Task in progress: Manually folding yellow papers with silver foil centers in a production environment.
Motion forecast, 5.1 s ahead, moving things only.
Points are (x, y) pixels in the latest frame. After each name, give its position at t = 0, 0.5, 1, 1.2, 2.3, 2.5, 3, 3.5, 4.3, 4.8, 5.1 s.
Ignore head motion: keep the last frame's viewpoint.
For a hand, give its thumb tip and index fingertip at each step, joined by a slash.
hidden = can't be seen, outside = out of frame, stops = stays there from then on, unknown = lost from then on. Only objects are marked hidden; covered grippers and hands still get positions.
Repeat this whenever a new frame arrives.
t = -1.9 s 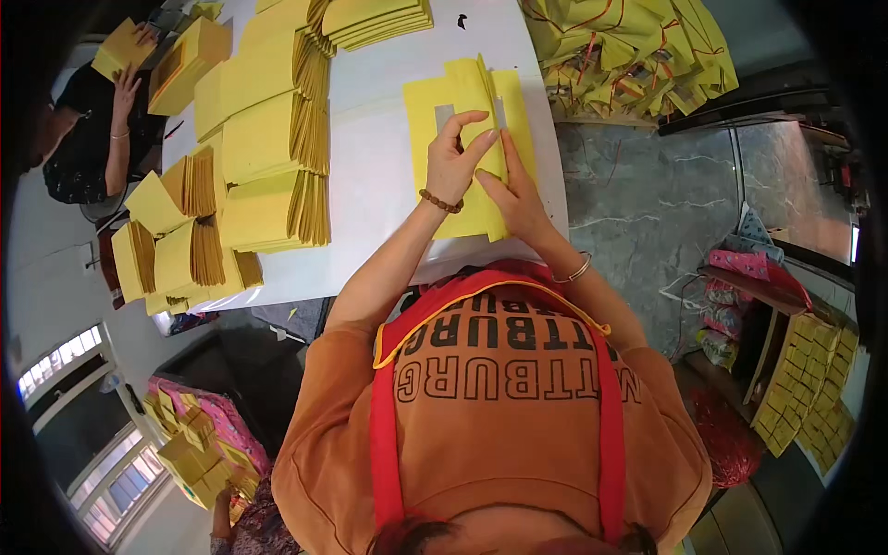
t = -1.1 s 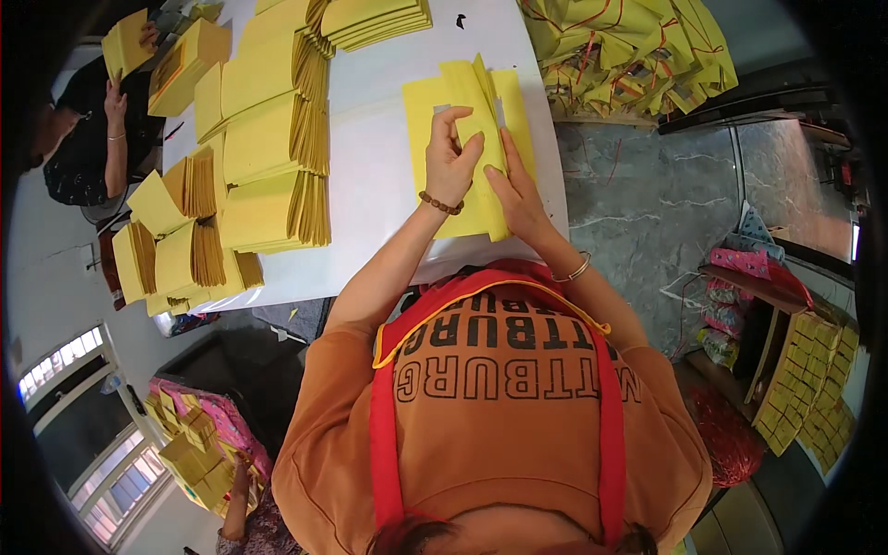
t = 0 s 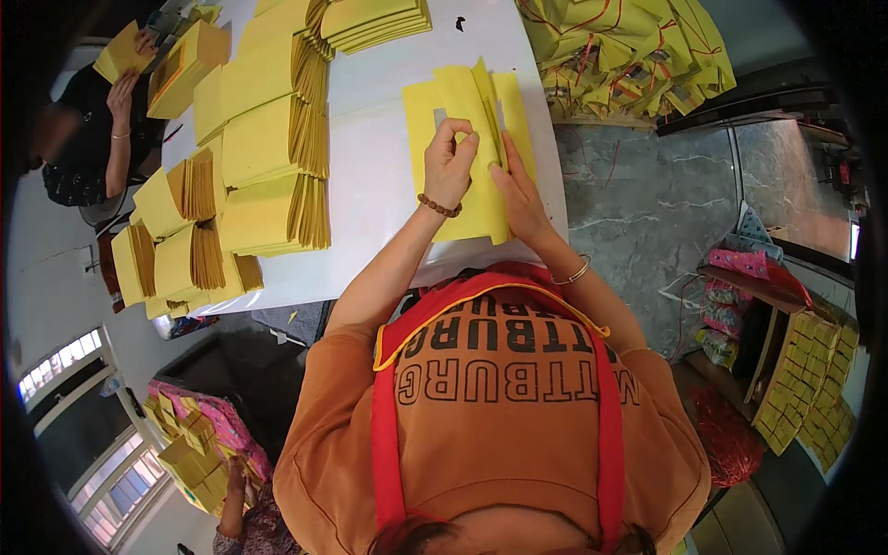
bundle of yellow foil-centered papers: (473, 148) (475, 149) (476, 149) (473, 150) (473, 149) (474, 149) (475, 153) (476, 150) (474, 162) (479, 199) (482, 181)
left hand: (477, 136)/(475, 134) (482, 136)/(483, 122) (487, 136)/(485, 125) (481, 138)/(480, 137) (491, 138)/(485, 119) (489, 138)/(485, 122) (474, 135)/(471, 134) (468, 125)/(458, 101) (423, 184)/(428, 152) (442, 221)/(445, 198) (437, 201)/(434, 183)
right hand: (498, 164)/(502, 134) (489, 173)/(502, 133) (491, 167)/(502, 134) (499, 164)/(505, 135) (492, 169)/(502, 134) (494, 167)/(503, 134) (511, 160)/(527, 114) (502, 142)/(493, 133) (521, 154)/(508, 141) (527, 218)/(519, 188) (514, 193)/(513, 177)

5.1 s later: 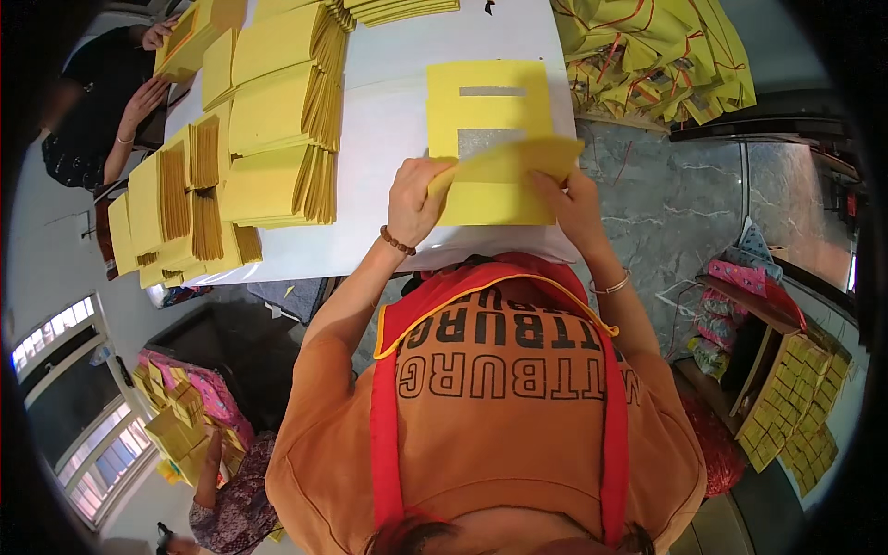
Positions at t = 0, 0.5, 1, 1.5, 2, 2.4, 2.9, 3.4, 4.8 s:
bundle of yellow foil-centered papers: (499, 166) (488, 136) (487, 133) (490, 133) (488, 128) (485, 128) (486, 132) (483, 122) outside
left hand: (452, 182)/(451, 164) (446, 162)/(420, 123) (448, 162)/(440, 135) (513, 161)/(511, 117) (503, 166)/(511, 123) (463, 134)/(465, 101) (483, 186)/(492, 143) (476, 161)/(502, 132) (394, 20)/outside
right hand: (532, 182)/(532, 165) (532, 154)/(550, 131) (533, 152)/(555, 123) (532, 157)/(552, 128) (476, 179)/(477, 129) (479, 171)/(486, 128) (485, 163)/(498, 118) (555, 136)/(586, 99) (484, 178)/(504, 143)

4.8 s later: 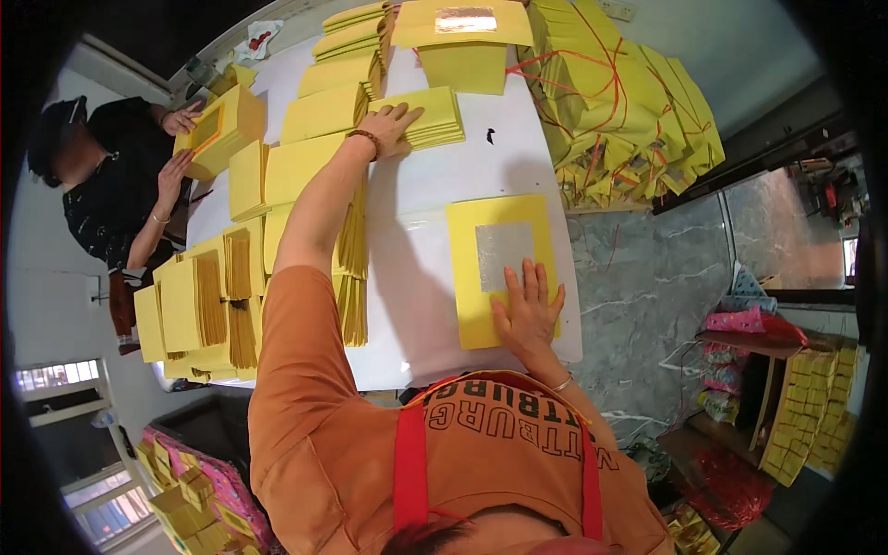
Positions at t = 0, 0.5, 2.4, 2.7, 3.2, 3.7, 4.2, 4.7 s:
bundle of yellow foil-centered papers: (416, 111) (432, 120) (432, 120) (432, 120) (432, 120) hidden hidden hidden
left hand: (406, 147)/(420, 110) (477, 225)/(486, 196) (518, 252)/(512, 251) (514, 252)/(509, 255) (508, 245)/(511, 247) (516, 252)/(515, 245) (524, 258)/(515, 242) (512, 257)/(510, 250)
right hand: (497, 302)/(512, 270) (496, 300)/(510, 269) (519, 315)/(521, 279) (517, 277)/(520, 249) (508, 283)/(523, 244) (511, 294)/(519, 246) (501, 300)/(522, 244) (505, 302)/(516, 246)

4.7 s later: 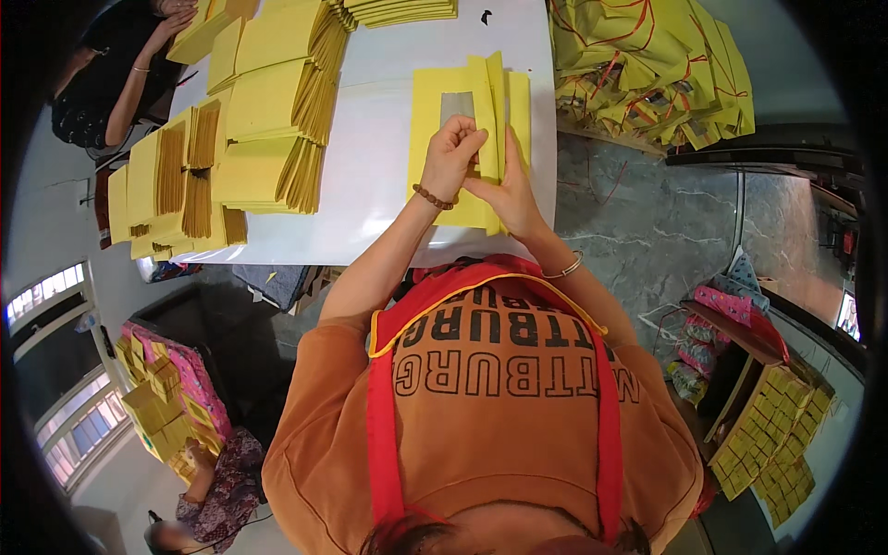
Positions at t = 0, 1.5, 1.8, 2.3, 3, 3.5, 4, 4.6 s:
left hand: (483, 133)/(482, 127) (492, 138)/(487, 114) (498, 144)/(486, 114) (479, 132)/(480, 111) (476, 126)/(474, 109) (491, 138)/(486, 114) (477, 127)/(475, 104) (482, 135)/(482, 120)
right hand: (466, 180)/(491, 123) (465, 186)/(499, 126) (466, 184)/(500, 125) (466, 187)/(498, 128) (474, 174)/(501, 125) (483, 170)/(500, 127) stops

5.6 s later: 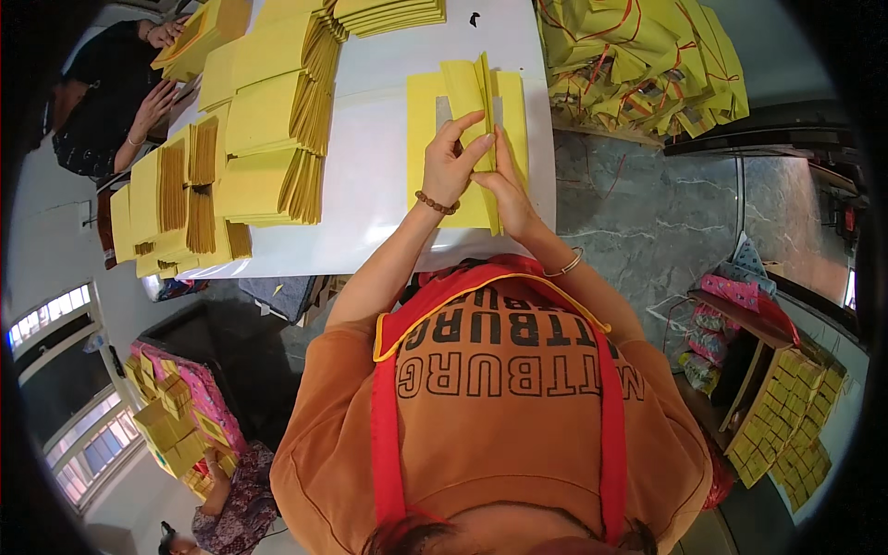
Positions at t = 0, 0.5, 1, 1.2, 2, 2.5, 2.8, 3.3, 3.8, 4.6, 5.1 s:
left hand: (489, 140)/(480, 117) (473, 132)/(474, 120) (491, 141)/(483, 118) (489, 140)/(484, 118) (470, 133)/(471, 127) (481, 133)/(479, 117) (485, 134)/(480, 117) (469, 132)/(470, 129) (484, 134)/(479, 115) stops

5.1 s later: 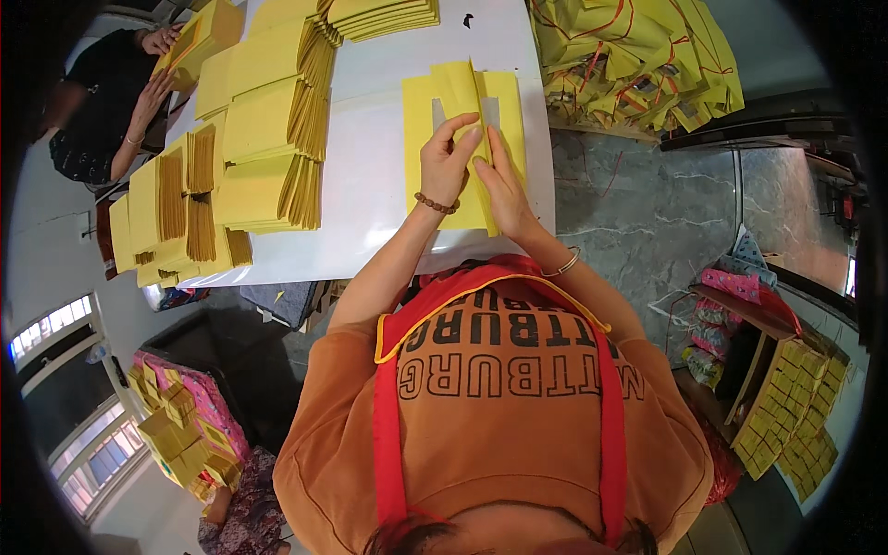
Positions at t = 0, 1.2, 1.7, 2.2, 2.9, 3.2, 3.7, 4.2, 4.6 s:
bundle of yellow foil-centered papers: (466, 146) (469, 147) (474, 147) (461, 150) (463, 194) (459, 162) (462, 151) stops
left hand: (477, 136)/(476, 121) (470, 132)/(469, 125) (455, 123)/(451, 103) (398, 159)/(385, 126) (422, 217)/(427, 193) (409, 178)/(412, 176) (417, 156)/(417, 166) (416, 143)/(399, 120) (482, 176)/(484, 143)
right hand: (480, 160)/(492, 128) (494, 147)/(499, 130) (492, 148)/(485, 127) (502, 145)/(493, 127) (512, 215)/(498, 195) (504, 183)/(505, 180) (505, 168)/(512, 144) stops

